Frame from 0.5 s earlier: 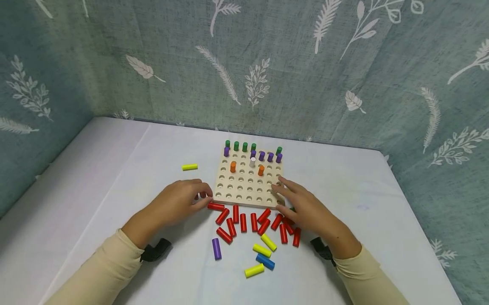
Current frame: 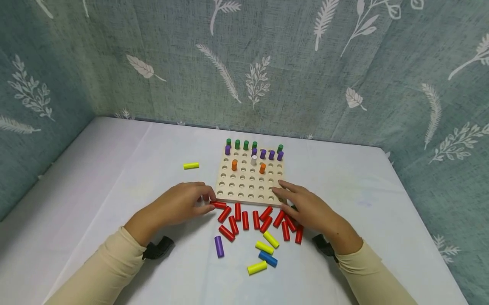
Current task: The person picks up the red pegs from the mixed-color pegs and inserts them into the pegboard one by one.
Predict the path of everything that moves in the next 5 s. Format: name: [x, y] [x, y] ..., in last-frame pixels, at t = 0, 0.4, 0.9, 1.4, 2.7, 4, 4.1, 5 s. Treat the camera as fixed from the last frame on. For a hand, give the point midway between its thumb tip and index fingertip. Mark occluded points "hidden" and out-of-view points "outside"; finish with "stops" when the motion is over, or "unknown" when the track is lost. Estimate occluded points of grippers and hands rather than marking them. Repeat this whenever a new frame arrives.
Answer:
red peg: [219, 205] [219, 205] [218, 205] [219, 206] [219, 198] [221, 181] stops
left hand: [208, 208] [209, 209] [211, 209] [212, 209] [214, 199] [216, 180] stops

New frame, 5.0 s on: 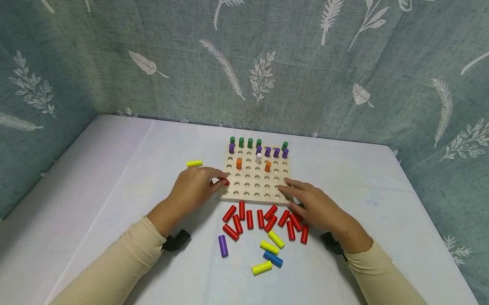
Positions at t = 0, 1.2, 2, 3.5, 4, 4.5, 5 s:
red peg: [229, 213] [229, 213] [229, 213] [232, 212] [232, 211] [230, 205] [229, 194]
left hand: [220, 179] [222, 181] [224, 180] [230, 216] [229, 216] [229, 208] [227, 197]

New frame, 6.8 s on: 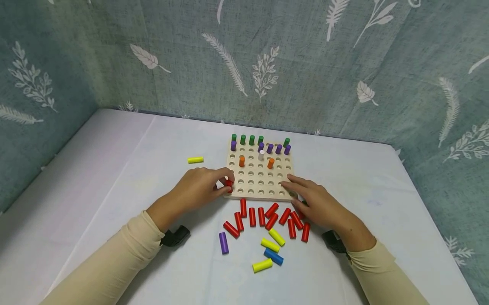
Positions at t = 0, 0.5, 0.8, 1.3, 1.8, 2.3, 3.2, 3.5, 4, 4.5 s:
red peg: [231, 230] [231, 230] [231, 230] [231, 230] [231, 230] [231, 230] [233, 227] [233, 225] [235, 223] [237, 209]
left hand: [226, 187] [226, 191] [228, 188] [228, 187] [232, 206] [230, 221] [225, 228] [225, 226] [227, 225] [229, 213]

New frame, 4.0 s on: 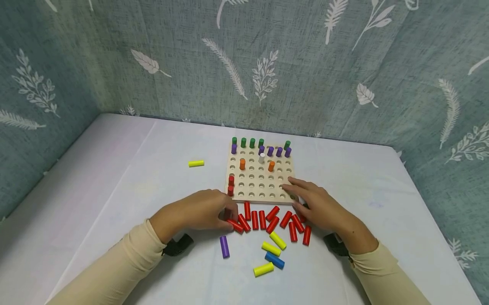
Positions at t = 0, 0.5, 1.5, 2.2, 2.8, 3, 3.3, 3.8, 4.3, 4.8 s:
red peg: [235, 226] [238, 212] [240, 179] stops
left hand: [228, 228] [230, 216] [234, 182] [236, 181] [235, 182] [235, 181] [236, 182] [237, 183] [238, 179] [244, 200]

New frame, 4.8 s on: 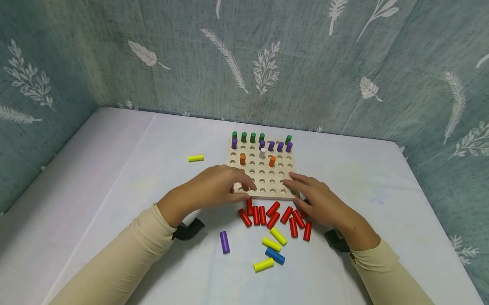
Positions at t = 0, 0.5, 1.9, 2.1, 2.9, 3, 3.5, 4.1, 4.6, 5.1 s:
red peg: [245, 218] [245, 218] [247, 215] [249, 210] [240, 190] [240, 188] [238, 186] stops
left hand: [244, 196] [242, 214] [243, 216] [243, 212] [235, 192] [234, 191] [235, 191] [236, 187] stops

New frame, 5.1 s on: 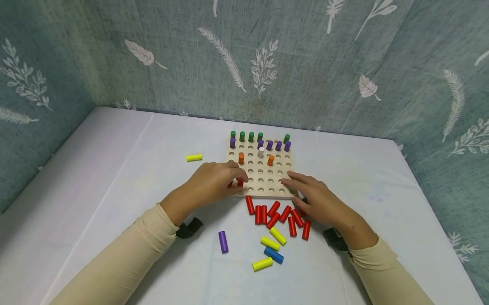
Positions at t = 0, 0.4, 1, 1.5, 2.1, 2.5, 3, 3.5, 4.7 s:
red peg: [250, 205] [250, 205] [250, 205] [250, 207] [248, 207] [248, 207] [251, 204] [253, 198] [254, 192]
left hand: [238, 187] [240, 190] [245, 201] [244, 205] [242, 208] [242, 209] [243, 208] [246, 203] [246, 194]

